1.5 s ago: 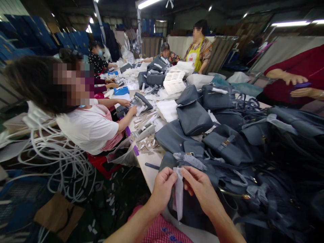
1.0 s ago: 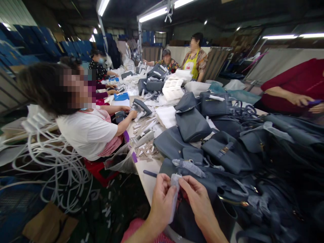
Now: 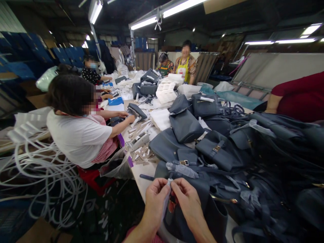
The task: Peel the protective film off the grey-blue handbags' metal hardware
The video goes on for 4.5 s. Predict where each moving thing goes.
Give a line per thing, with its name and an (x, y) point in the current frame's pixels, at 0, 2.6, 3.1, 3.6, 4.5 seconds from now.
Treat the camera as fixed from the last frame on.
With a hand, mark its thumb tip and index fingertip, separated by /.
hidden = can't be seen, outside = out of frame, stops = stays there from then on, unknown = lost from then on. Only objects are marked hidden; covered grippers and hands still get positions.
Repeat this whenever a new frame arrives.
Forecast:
translucent plastic wrap strip: (167, 196) hidden (171, 180) (175, 182) (175, 180)

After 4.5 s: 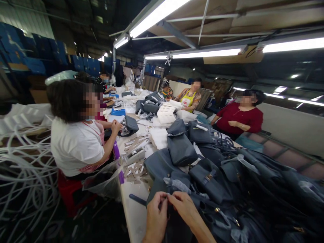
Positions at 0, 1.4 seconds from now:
translucent plastic wrap strip: (168, 205) (161, 233)
left hand: (167, 199)/(169, 198) (168, 211)/(160, 206)
right hand: (168, 196)/(174, 207) (168, 197)/(164, 193)

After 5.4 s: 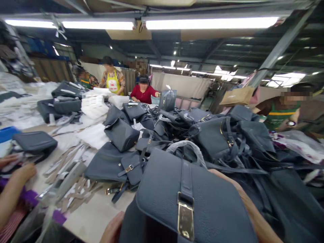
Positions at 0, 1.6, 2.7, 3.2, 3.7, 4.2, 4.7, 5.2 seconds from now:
grey-blue flap handbag with gold buckle: (187, 206) (162, 203) (171, 201) (177, 201) (177, 200) (175, 199) (174, 198) (173, 197)
left hand: (128, 213)/(130, 217) (155, 213)/(157, 229) (179, 217)/(180, 231) (194, 224)/(198, 236) (193, 224)/(196, 234) (191, 222)/(195, 232) stops
right hand: (205, 186)/(203, 183) (169, 211)/(159, 227) unknown

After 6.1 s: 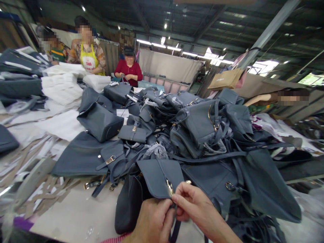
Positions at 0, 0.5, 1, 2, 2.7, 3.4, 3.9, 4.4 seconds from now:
left hand: (169, 210)/(174, 218) (168, 210)/(171, 218) (168, 212)/(172, 220) (167, 212)/(171, 222) (162, 208)/(165, 217) (164, 213)/(168, 220) stops
right hand: (169, 195)/(177, 201) (176, 190)/(181, 202) (177, 204)/(171, 209) (176, 207)/(168, 203) (181, 193)/(184, 208) (168, 197)/(171, 208) (170, 197)/(172, 208) (169, 195)/(173, 206)

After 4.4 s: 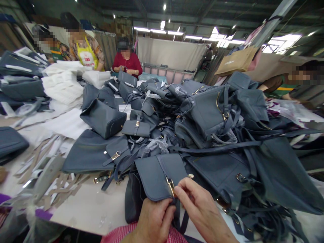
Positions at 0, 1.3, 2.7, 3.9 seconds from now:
grey-blue flap handbag with gold buckle: (158, 184) (158, 183) (154, 185) (149, 179)
left hand: (170, 206)/(175, 212) (173, 204)/(179, 204) (157, 208)/(161, 221) (138, 209)/(139, 208)
right hand: (176, 189)/(180, 199) (180, 191)/(178, 204) (168, 207)/(158, 201) (143, 198)/(147, 200)

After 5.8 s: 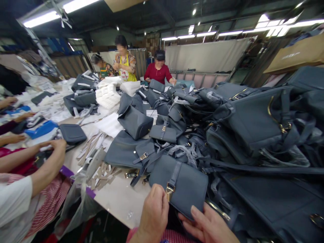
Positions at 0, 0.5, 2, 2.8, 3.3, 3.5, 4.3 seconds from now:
grey-blue flap handbag with gold buckle: (178, 186) (177, 189) (176, 191) (178, 192) (174, 191) (176, 191) (187, 199)
left hand: (160, 193)/(165, 202) (163, 196)/(163, 203) (165, 195)/(167, 204) (154, 184)/(152, 186) (117, 223)/(119, 224) (116, 212)/(121, 211) (175, 199)/(190, 197)
right hand: (187, 201)/(182, 198) (179, 201)/(179, 194) (174, 206)/(174, 205) (178, 206)/(178, 206) (181, 203)/(176, 205) (187, 197)/(180, 201) (232, 203)/(220, 198)

